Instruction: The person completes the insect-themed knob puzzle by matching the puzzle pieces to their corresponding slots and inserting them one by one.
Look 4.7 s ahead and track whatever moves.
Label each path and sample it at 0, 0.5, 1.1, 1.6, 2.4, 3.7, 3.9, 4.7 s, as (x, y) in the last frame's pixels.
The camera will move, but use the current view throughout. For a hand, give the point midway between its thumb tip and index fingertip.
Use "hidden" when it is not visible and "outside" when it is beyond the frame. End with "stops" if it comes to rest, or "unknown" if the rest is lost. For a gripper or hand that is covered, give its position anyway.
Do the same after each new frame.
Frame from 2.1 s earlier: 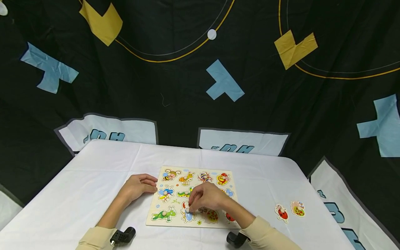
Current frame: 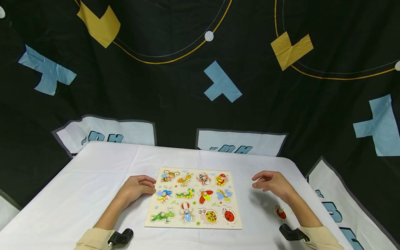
snail puzzle piece: (296, 209) (296, 209) (296, 209) (296, 209) (297, 209) (290, 203) (287, 201) (270, 196)
right hand: (247, 181) (269, 185) (285, 195) (288, 203) (288, 206) (283, 200) (280, 198) (264, 193)

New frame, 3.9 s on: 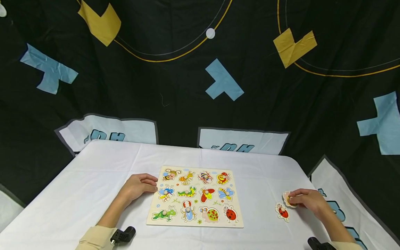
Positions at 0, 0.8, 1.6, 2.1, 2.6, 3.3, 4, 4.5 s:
snail puzzle piece: (289, 200) (272, 195) (255, 194) (248, 192) (240, 195) (226, 200) (217, 207) (211, 211)
right hand: (283, 197) (266, 192) (249, 192) (242, 191) (233, 193) (221, 199) (212, 205) (207, 210)

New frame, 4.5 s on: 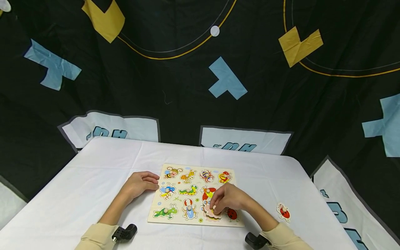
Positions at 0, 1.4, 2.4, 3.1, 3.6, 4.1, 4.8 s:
right hand: (208, 209) (206, 213) (205, 213) (215, 204) (226, 198) (242, 195) (262, 197)

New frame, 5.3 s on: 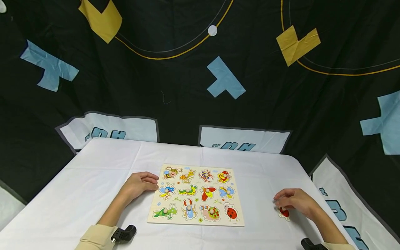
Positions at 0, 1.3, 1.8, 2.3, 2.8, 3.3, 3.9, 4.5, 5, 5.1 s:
red ladybug puzzle piece: (284, 212) (283, 211) (283, 211) (281, 210) (272, 207) (258, 203) (246, 205) (236, 208) (232, 212) (232, 212)
right hand: (269, 200) (276, 208) (276, 207) (273, 206) (265, 204) (251, 201) (238, 201) (229, 205) (226, 208) (225, 209)

